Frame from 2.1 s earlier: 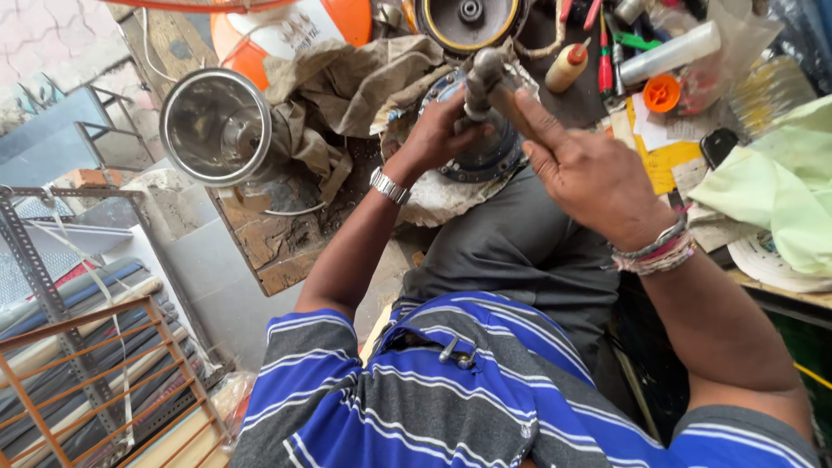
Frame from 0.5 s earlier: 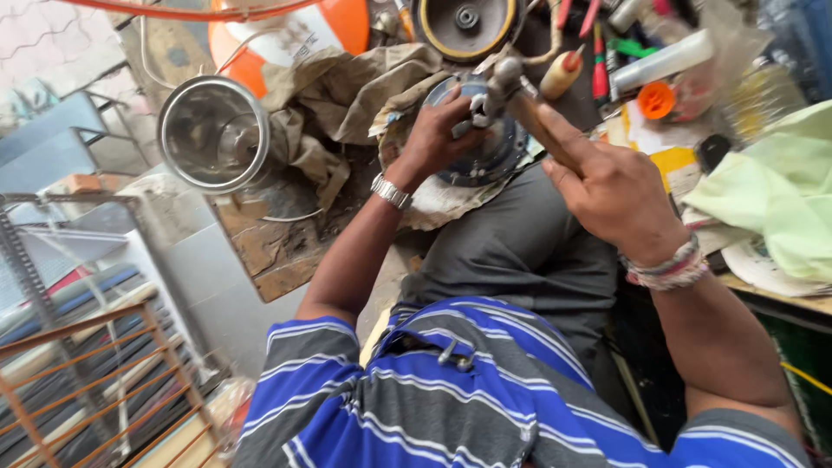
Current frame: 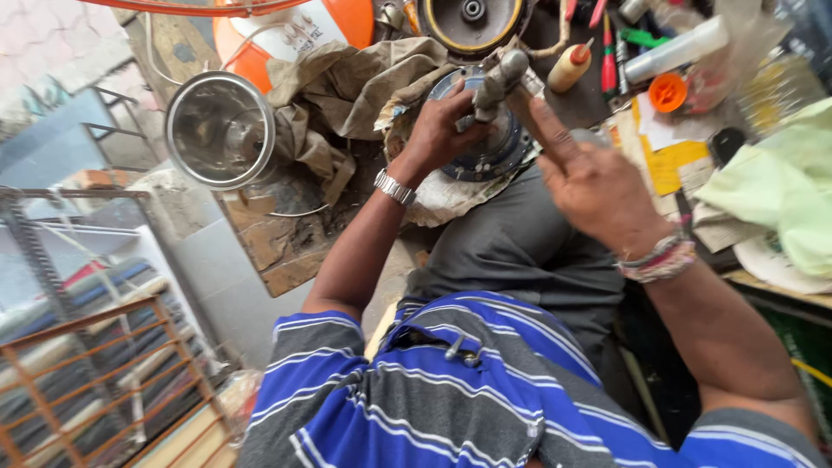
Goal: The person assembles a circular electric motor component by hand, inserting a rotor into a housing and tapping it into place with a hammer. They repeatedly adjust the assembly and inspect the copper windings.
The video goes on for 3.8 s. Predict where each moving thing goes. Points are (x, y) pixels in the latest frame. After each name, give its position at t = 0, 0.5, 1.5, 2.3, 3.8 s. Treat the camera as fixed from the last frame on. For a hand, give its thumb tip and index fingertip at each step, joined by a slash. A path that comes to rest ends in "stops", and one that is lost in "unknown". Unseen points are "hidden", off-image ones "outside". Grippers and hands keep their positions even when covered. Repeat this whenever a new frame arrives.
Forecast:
ball-peen hammer with wooden handle: (523, 107) (581, 110) (592, 132) (594, 82) (514, 114)
small oil bottle with red nozzle: (568, 66) (568, 66) (595, 37) (582, 49) (582, 49)
left hand: (490, 129)/(490, 98) (499, 128)/(479, 97) (499, 134)/(483, 99) (488, 127)/(479, 97) (484, 139)/(476, 108)
right hand: (535, 169)/(531, 101) (580, 148)/(592, 108) (588, 60)/(607, 31) (599, 124)/(619, 80) (534, 168)/(530, 101)

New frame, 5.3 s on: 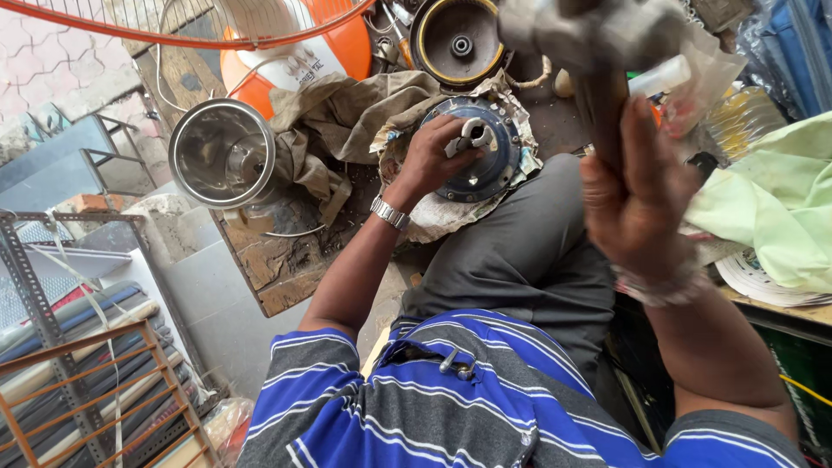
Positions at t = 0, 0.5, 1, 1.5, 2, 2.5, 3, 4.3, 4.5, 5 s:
ball-peen hammer with wooden handle: (602, 91) (656, 117) (632, 103) (523, 123) (532, 112) (505, 127) (527, 127) (571, 122) (605, 135) (605, 135)
hollow metal pipe tool: (468, 137) (465, 135) (465, 133) (457, 132) (458, 128) (461, 135) (465, 128) (431, 83) (485, 108) (547, 106)
left hand: (480, 154)/(476, 127) (474, 154)/(476, 127) (473, 152)/(478, 123) (470, 151)/(468, 122) (476, 146)/(471, 114) (480, 149)/(471, 129) (476, 150)/(473, 123) (454, 102)/(442, 82) (503, 135)/(494, 108) (436, 162)/(420, 134)
right hand: (572, 157)/(612, 101) (611, 185)/(686, 108) (620, 184)/(675, 114) (537, 176)/(544, 119) (542, 169)/(557, 106) (530, 179)/(527, 118) (543, 175)/(544, 116) (565, 148)/(571, 114) (494, 165)/(514, 102) (543, 124)/(552, 95)

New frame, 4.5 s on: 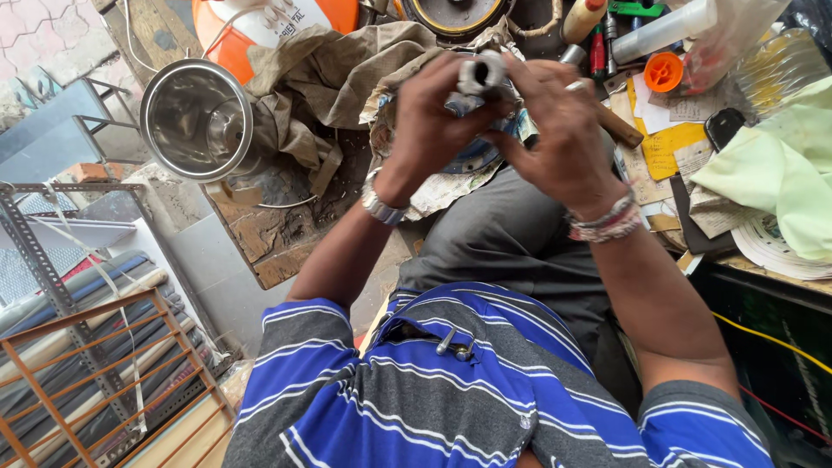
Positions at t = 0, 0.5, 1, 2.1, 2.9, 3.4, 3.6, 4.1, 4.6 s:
hollow metal pipe tool: (482, 78) (555, 69) (565, 57) (565, 57) (565, 57) (565, 57) (565, 57) (556, 49) (549, 52)
blue motor housing with copper windings: (465, 140) (462, 115) (466, 112) (482, 112) (483, 111) (480, 110) (476, 110) (477, 108) (470, 114)
left hand: (505, 107)/(494, 76) (434, 135)/(416, 104) (477, 112)/(424, 66) (451, 77)/(493, 95) (450, 75)/(483, 85) (451, 79)/(458, 76) (471, 90)/(448, 61) (491, 115)/(462, 56) (481, 126)/(461, 76)
right hand: (495, 140)/(516, 69) (550, 89)/(561, 56) (537, 111)/(541, 86) (478, 172)/(509, 88) (524, 109)/(522, 107) (563, 102)/(564, 74) (555, 101)/(568, 79) (555, 69)/(569, 44) (534, 67)/(550, 31)

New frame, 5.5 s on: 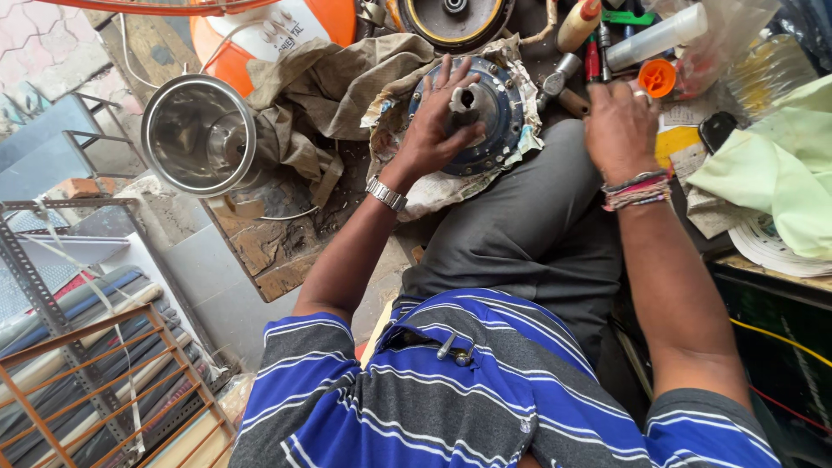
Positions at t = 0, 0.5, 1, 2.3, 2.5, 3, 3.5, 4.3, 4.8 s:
ball-peen hammer with wooden handle: (575, 103) (569, 101) (572, 69) (527, 102) (703, 122) (663, 117) (578, 95) (596, 86) (596, 86)
hollow metal pipe tool: (462, 108) (458, 107) (454, 108) (454, 108) (460, 109) (463, 104) (460, 102) (503, 59) (586, 75)
left hand: (483, 130)/(478, 78) (477, 126)/(472, 100) (477, 128)/(465, 102) (478, 124)/(464, 107) (477, 126)/(463, 106) (479, 124)/(468, 99) (480, 120)/(466, 102) (529, 91)/(512, 52) (460, 142)/(417, 91)
right hand: (584, 116)/(592, 88) (580, 117)/(587, 85) (577, 112)/(595, 68) (570, 155)/(582, 91) (607, 162)/(684, 71) (535, 149)/(545, 78) (579, 121)/(587, 85) (515, 103)/(530, 52) (591, 94)/(602, 71)

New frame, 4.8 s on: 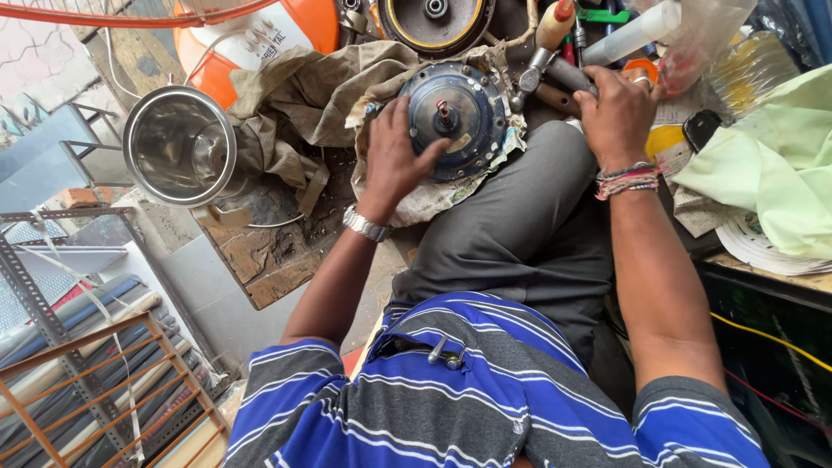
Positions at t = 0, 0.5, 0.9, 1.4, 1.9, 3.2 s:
hollow metal pipe tool: (571, 77) (544, 69) (558, 72) stops
left hand: (446, 147)/(402, 97) (458, 112)/(406, 77) (416, 81)/(417, 73) (426, 87)/(474, 105) (426, 107)/(468, 119) (423, 105)/(460, 111)
right hand: (576, 95)/(587, 73) (549, 87)/(557, 61) (552, 109)/(568, 83) (461, 185)/(494, 92) (479, 127)/(494, 67) (461, 52)/(458, 28)

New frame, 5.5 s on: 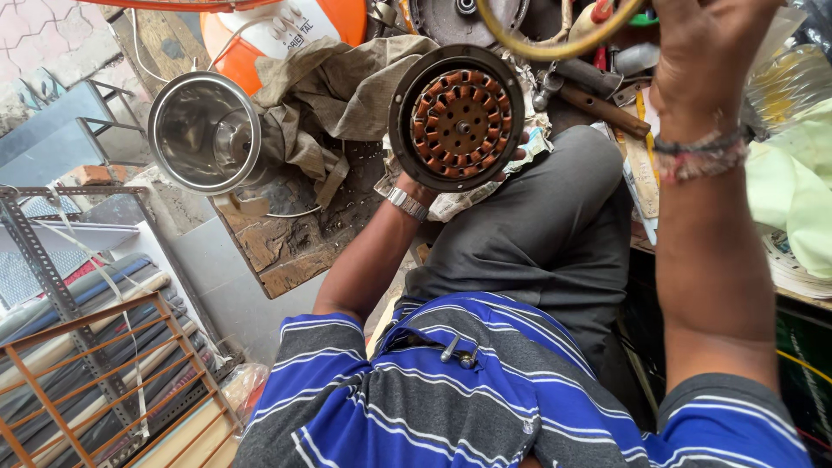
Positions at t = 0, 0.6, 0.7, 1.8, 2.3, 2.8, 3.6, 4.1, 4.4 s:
blue motor housing with copper windings: (458, 118) (473, 126) (473, 126) (481, 131) (478, 135) (468, 136) (461, 120) stops
brass-coloured ring: (559, 10) (477, 129) (477, 128) (486, 134) (483, 136) (470, 135) (462, 119) stops
left hand: (437, 88)/(507, 101) (439, 108)/(485, 104) (445, 108)/(486, 103) (453, 116)/(484, 100) (450, 114)/(482, 99) (437, 114)/(483, 101) (451, 101)/(515, 115) stops
right hand: outside (541, 134)/(529, 127) (541, 134)/(530, 127) (442, 205)/(476, 92) (440, 194)/(489, 95) (462, 199)/(509, 97) (432, 272)/(433, 226) (439, 261)/(439, 243) (439, 259)/(439, 242)

